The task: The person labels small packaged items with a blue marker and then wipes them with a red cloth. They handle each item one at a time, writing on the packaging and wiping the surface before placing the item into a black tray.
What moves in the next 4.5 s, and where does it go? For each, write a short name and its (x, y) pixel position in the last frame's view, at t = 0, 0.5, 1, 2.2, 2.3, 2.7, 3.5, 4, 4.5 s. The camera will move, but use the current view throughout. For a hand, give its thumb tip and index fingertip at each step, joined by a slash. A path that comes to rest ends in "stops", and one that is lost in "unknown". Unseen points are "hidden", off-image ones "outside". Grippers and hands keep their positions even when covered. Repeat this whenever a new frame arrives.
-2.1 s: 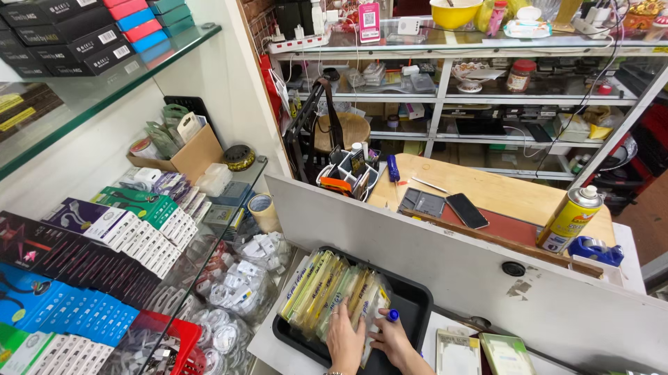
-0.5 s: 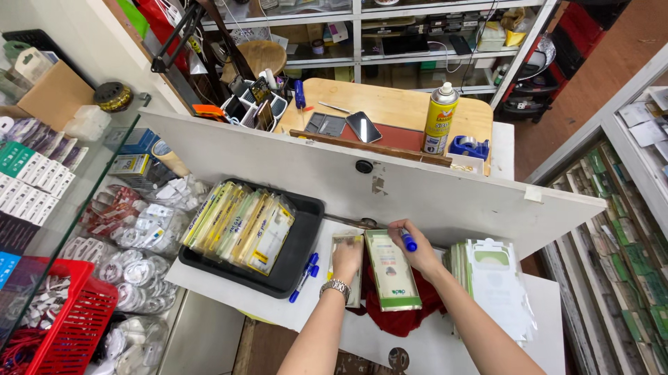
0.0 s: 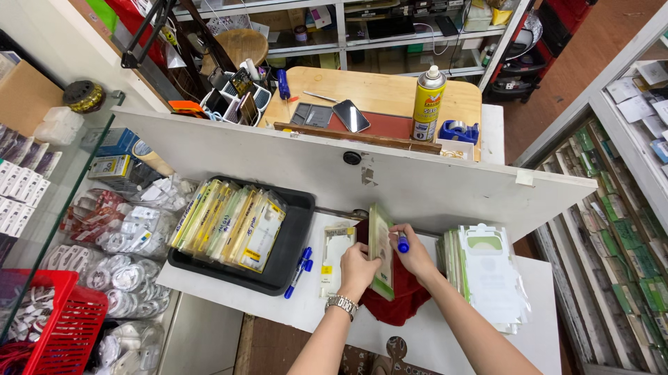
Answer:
blue marker: (402, 242) (365, 237) (327, 249) (360, 221) (360, 221) (357, 218) (350, 221) (350, 220) (340, 233)
green and cream package bundle: (381, 250) (331, 238) (305, 232) (311, 227) (310, 227) (308, 226) (296, 231) (298, 227) (311, 231)
left hand: (379, 260)/(369, 253) (318, 251)/(318, 238) (301, 244)/(310, 227) (300, 233)/(301, 221) (300, 233)/(301, 221) (294, 229)/(297, 217) (286, 217)/(285, 208) (286, 218)/(270, 206) (313, 239)/(308, 228)
right hand: (393, 241)/(395, 232) (341, 241)/(350, 223) (300, 254)/(314, 222) (336, 229)/(336, 204) (335, 229)/(336, 204) (333, 226)/(335, 202) (324, 231)/(326, 206) (326, 228)/(328, 203) (333, 229)/(332, 212)

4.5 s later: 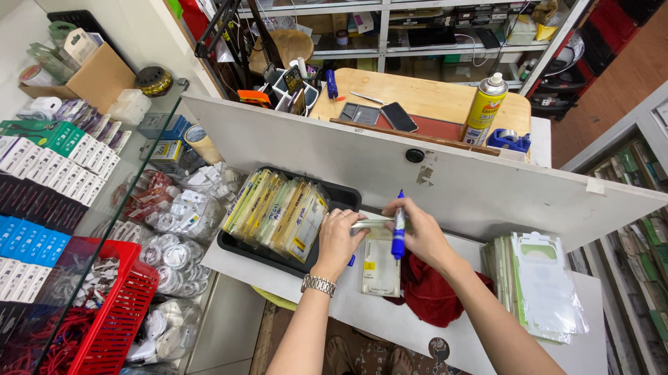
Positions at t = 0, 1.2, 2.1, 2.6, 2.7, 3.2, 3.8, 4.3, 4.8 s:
blue marker: (399, 227) (415, 222) (416, 219) (424, 217) (420, 218) (422, 216) (372, 225) (334, 231) (344, 226)
green and cream package bundle: (373, 222) (395, 216) (393, 214) (389, 216) (390, 217) (388, 218) (330, 211) (310, 214) (310, 209)
left hand: (368, 231)/(364, 220) (374, 231)/(369, 225) (374, 229)/(368, 223) (373, 231)/(368, 225) (373, 229)/(368, 225) (373, 229)/(368, 225) (322, 229)/(315, 223) (303, 239)/(289, 222) (313, 223)/(303, 217)
right hand: (392, 222)/(392, 206) (386, 222)/(389, 221) (390, 219)/(393, 220) (393, 215)/(395, 215) (392, 216)/(396, 216) (394, 214)/(398, 217) (359, 221)/(361, 213) (322, 235)/(325, 228) (334, 224)/(337, 219)

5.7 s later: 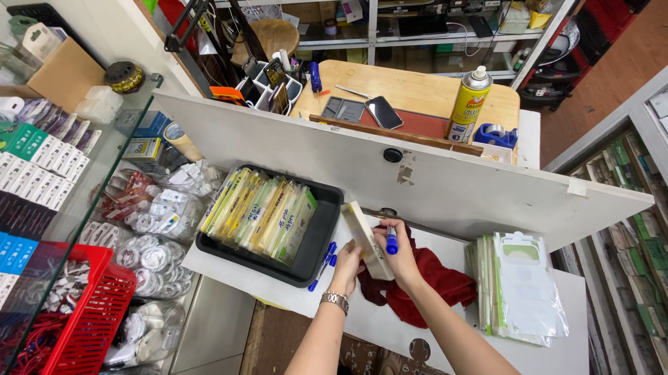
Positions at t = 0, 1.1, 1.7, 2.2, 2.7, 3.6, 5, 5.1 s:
blue marker: (391, 239) (416, 231) (401, 226) (401, 224) (405, 222) (418, 217) (329, 228) (323, 230)
white flat box package: (367, 241) (378, 224) (380, 226) (377, 224) (378, 222) (379, 219) (303, 221) (305, 221)
left hand: (362, 246)/(357, 238) (364, 240)/(366, 222) (358, 238)/(367, 221) (357, 236)/(366, 221) (357, 235)/(364, 220) (358, 234)/(365, 219) (297, 242)/(292, 229) (298, 246)/(289, 228)
right hand: (378, 235)/(381, 224) (391, 224)/(383, 215) (369, 227)/(374, 227) (370, 223)/(376, 225) (374, 220)/(379, 222) (386, 213)/(389, 215) (318, 230)/(321, 221) (313, 232)/(316, 223)

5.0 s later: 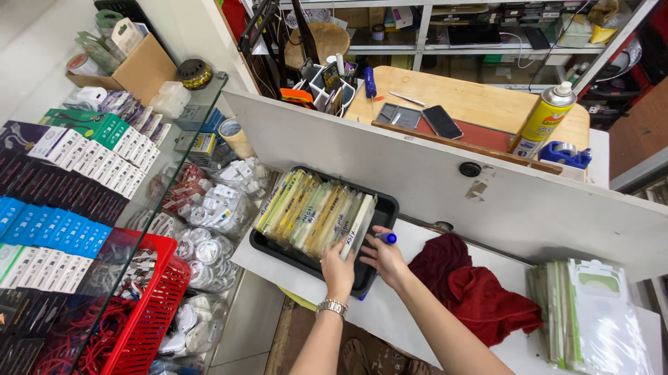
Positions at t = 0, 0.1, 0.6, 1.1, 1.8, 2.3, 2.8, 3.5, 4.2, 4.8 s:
blue marker: (385, 237) (377, 238) (377, 241) (458, 233) (630, 298) (578, 286) (406, 277) (396, 271) stops
red cloth: (491, 304) (491, 304) (491, 304) (491, 304) (491, 304) (491, 304) (491, 304) (486, 310) outside (629, 339)
bunch of white plastic packets: (605, 317) (605, 317) (605, 317) (605, 317) (605, 317) (605, 317) (605, 317) (605, 317) (605, 317) (595, 306)
left hand: (353, 249)/(348, 235) (354, 252)/(345, 233) (344, 246)/(329, 238) (407, 235)/(404, 234) (527, 271)/(519, 278) (508, 269)/(499, 262) (397, 265)/(393, 262) (433, 255)/(433, 254) (570, 303)/(556, 294) (582, 314)/(564, 298)
right hand: (373, 238)/(374, 228) (366, 239)/(367, 230) (365, 238)/(368, 232) (440, 227)/(432, 229) (598, 278)/(579, 272) (554, 281)/(552, 275) (397, 278)/(404, 283) (473, 297)/(484, 278) outside (636, 337)/outside

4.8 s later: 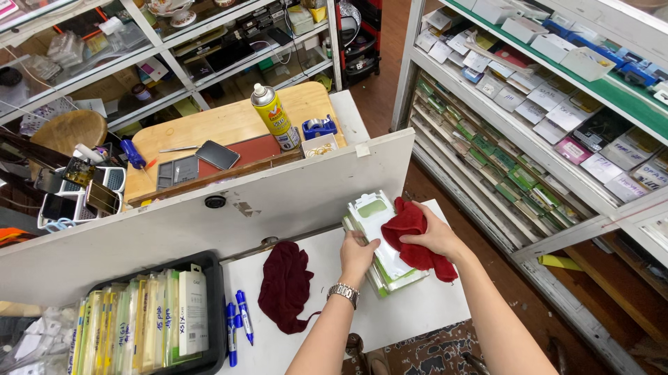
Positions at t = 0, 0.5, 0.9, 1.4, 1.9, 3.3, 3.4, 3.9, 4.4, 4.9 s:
red cloth: (415, 235) (328, 223) (291, 223) (254, 260) (247, 285) (301, 268) stops
bunch of white plastic packets: (380, 231) (312, 232) (286, 280) (202, 258) (210, 274) (208, 290) (168, 312) outside outside outside
left hand: (378, 242)/(366, 236) (312, 235)/(325, 226) (271, 266)/(278, 249) (222, 268)/(231, 256) (222, 272)/(240, 258) (211, 308)/(206, 302) (180, 315)/(173, 315) outside outside (165, 296)/(172, 297)
right hand: (401, 240)/(411, 202) (335, 242)/(333, 205) (287, 239)/(288, 210) (241, 278)/(247, 256) (243, 296)/(239, 266) (230, 299)/(231, 276) (212, 320)/(205, 283) outside outside (176, 285)/(179, 280)

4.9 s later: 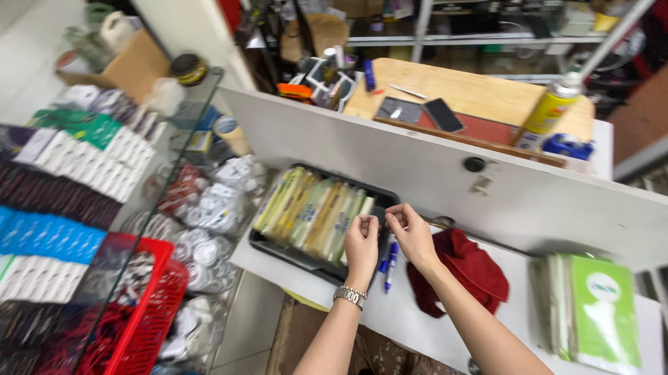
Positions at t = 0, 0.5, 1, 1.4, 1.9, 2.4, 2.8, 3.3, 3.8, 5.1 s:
red cloth: (470, 267) (470, 267) (470, 267) (470, 267) (478, 276) (445, 251) (511, 238) (478, 233) (445, 256) (473, 269)
green dodo package bundle: (603, 310) (626, 325) (599, 307) (522, 273) (398, 259) (441, 262) (453, 280) (433, 261) (430, 237) (467, 236)
left hand: (373, 218)/(373, 221) (539, 274)/(539, 275) (557, 289)/(551, 284) (498, 245)/(512, 257) (381, 233)/(407, 244) (444, 240)/(455, 244) (457, 253)/(466, 272) (423, 237)/(446, 246) (427, 218)/(446, 225) (471, 244)/(466, 227)
right hand: (388, 215)/(388, 212) (571, 272)/(568, 267) (627, 318)/(625, 310) (517, 285)/(522, 272) (455, 287)/(463, 262) (435, 264)/(445, 239) (513, 223)/(518, 217) (478, 222)/(468, 220) (437, 270)/(439, 242) (478, 245)/(472, 236)

